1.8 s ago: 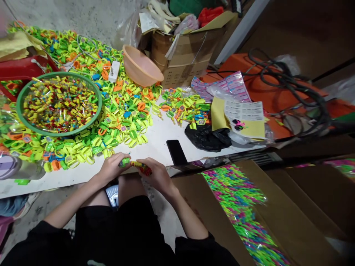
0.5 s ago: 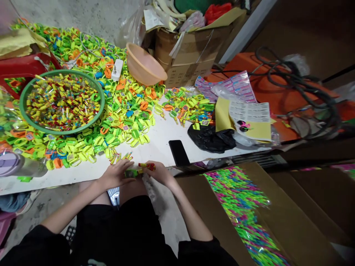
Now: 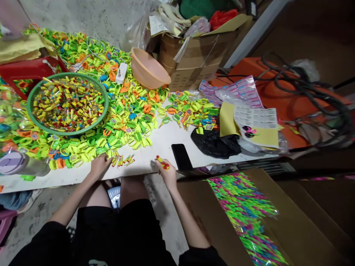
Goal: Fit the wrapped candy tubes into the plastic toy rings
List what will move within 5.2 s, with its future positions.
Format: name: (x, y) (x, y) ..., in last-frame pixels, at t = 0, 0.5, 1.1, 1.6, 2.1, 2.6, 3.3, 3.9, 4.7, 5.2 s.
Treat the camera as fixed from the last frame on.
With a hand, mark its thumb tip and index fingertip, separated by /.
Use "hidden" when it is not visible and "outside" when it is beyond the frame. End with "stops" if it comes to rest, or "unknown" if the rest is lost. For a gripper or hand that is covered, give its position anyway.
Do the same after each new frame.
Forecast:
yellow plastic toy ring: hidden (113, 157) (117, 170) (117, 170) (118, 174) (138, 181) hidden hidden hidden hidden
green plastic toy ring: hidden hidden hidden hidden hidden hidden (101, 152) (115, 171) (118, 171) (118, 174)
bunch of wrapped candy tubes: (163, 163) (142, 166) (138, 173) (134, 173) (134, 175) (154, 176) (140, 172) (135, 170) (136, 173) (134, 173)
left hand: (112, 158)/(108, 160) (119, 162)/(115, 158) (123, 173)/(117, 171) (121, 171)/(116, 171) (120, 176)/(123, 169) (117, 173)/(117, 161) (102, 153)/(100, 151) (121, 171)/(117, 169) (123, 173)/(121, 168) (120, 174)/(124, 166)
right hand: (157, 161)/(156, 162) (134, 165)/(134, 163) (128, 169)/(128, 168) (126, 170)/(125, 167) (127, 173)/(126, 172) (146, 178)/(147, 176) (138, 173)/(135, 166) (126, 175)/(126, 170) (127, 174)/(124, 169) (126, 175)/(122, 171)

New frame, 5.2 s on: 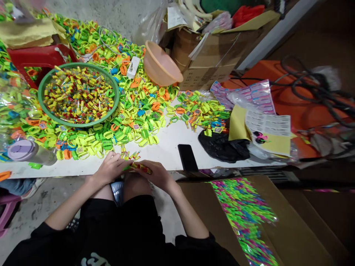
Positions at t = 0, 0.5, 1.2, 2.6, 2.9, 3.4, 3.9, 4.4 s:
yellow toy ring with square picture face: hidden hidden hidden (125, 169) (125, 169) (127, 173) (130, 168) (132, 173)
bunch of wrapped candy tubes: (144, 168) (145, 177) (181, 171) (138, 172) (137, 174) (140, 177) (149, 174) (146, 176)
left hand: (130, 168)/(133, 161) (137, 182)/(134, 178) (112, 156)/(112, 151) (127, 173)/(126, 167) (127, 173)/(128, 166) (129, 175)/(130, 169) (122, 171)/(126, 166) (126, 176)/(128, 172)
right hand: (136, 169)/(132, 165) (137, 181)/(139, 183) (174, 167)/(171, 165) (132, 172)/(129, 166) (132, 175)/(127, 168) (137, 180)/(129, 172) (140, 176)/(135, 165) (139, 177)/(136, 170)

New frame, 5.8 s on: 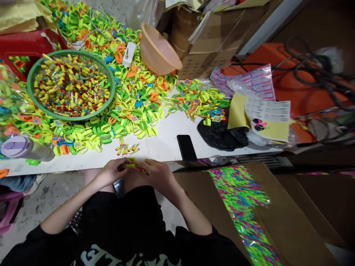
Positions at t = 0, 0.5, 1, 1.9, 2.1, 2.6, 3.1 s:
yellow toy ring with square picture face: (130, 163) (129, 165) (131, 163) (132, 164) (131, 166) (136, 160) (139, 162)
bunch of wrapped candy tubes: (143, 171) (144, 168) (142, 170) (144, 178) (144, 180) (150, 169) (153, 171)
left hand: (133, 168)/(134, 168) (132, 169)/(133, 167) (134, 166)/(133, 166) (132, 172)/(133, 169) (131, 174)/(133, 172) (136, 171)/(138, 167) (141, 172)/(141, 169)
right hand: (138, 169)/(134, 163) (136, 168)/(134, 162) (137, 168)/(135, 164) (139, 173)/(134, 165) (138, 178)/(133, 167) (143, 170)/(136, 164) (146, 172)/(138, 168)

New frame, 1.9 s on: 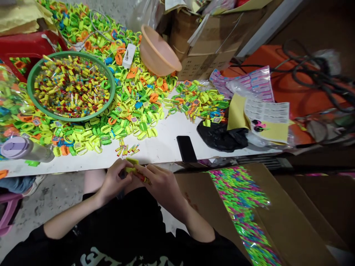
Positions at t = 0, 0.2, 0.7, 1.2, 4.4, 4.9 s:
yellow toy ring with square picture face: (131, 166) (131, 167) (136, 161) (139, 163) (130, 185) (132, 189)
bunch of wrapped candy tubes: (144, 179) (143, 182) (150, 171) (153, 172) hidden hidden
left hand: (132, 173)/(133, 170) (131, 175)/(133, 174) (136, 172)/(138, 168) (141, 173)/(141, 170) unknown
right hand: (138, 174)/(133, 166) (138, 179)/(133, 169) (142, 171)/(136, 166) (145, 173)/(138, 170) (151, 198)/(137, 195) (151, 204)/(139, 200)

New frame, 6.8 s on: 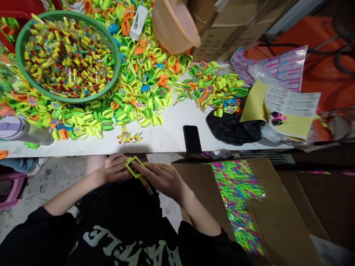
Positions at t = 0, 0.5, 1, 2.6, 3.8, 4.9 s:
yellow toy ring with square picture face: (135, 167) (132, 166) (132, 167) (90, 170) (97, 152) (98, 151)
bunch of wrapped candy tubes: hidden hidden hidden hidden (114, 140) (105, 148)
wrapped candy tube: (146, 185) (144, 185) (142, 186) (87, 185) (96, 163) (99, 163)
left hand: (134, 174)/(129, 173) (133, 174)/(126, 172) (133, 174)/(130, 172) (87, 170)/(94, 173) (95, 152)/(101, 155) (94, 153)/(104, 155)
right hand: (144, 172)/(131, 161) (146, 174)/(134, 165) (146, 174)/(131, 167) (114, 169)/(111, 167) (112, 141)/(113, 140) (97, 151)/(98, 151)

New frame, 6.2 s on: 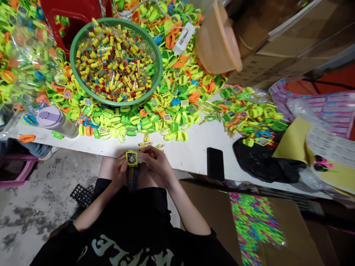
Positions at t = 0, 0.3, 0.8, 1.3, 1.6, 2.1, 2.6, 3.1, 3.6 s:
bunch of wrapped candy tubes: (152, 154) (150, 155) (148, 152) (150, 160) (150, 161) (147, 162) stops
right hand: (139, 154)/(141, 154) (137, 154)/(140, 154) (142, 154)/(142, 149) (140, 158)/(138, 154) (139, 159)/(138, 154) (136, 160)/(135, 155) (137, 162)/(134, 153) (135, 167)/(133, 155) (134, 167)/(133, 154)

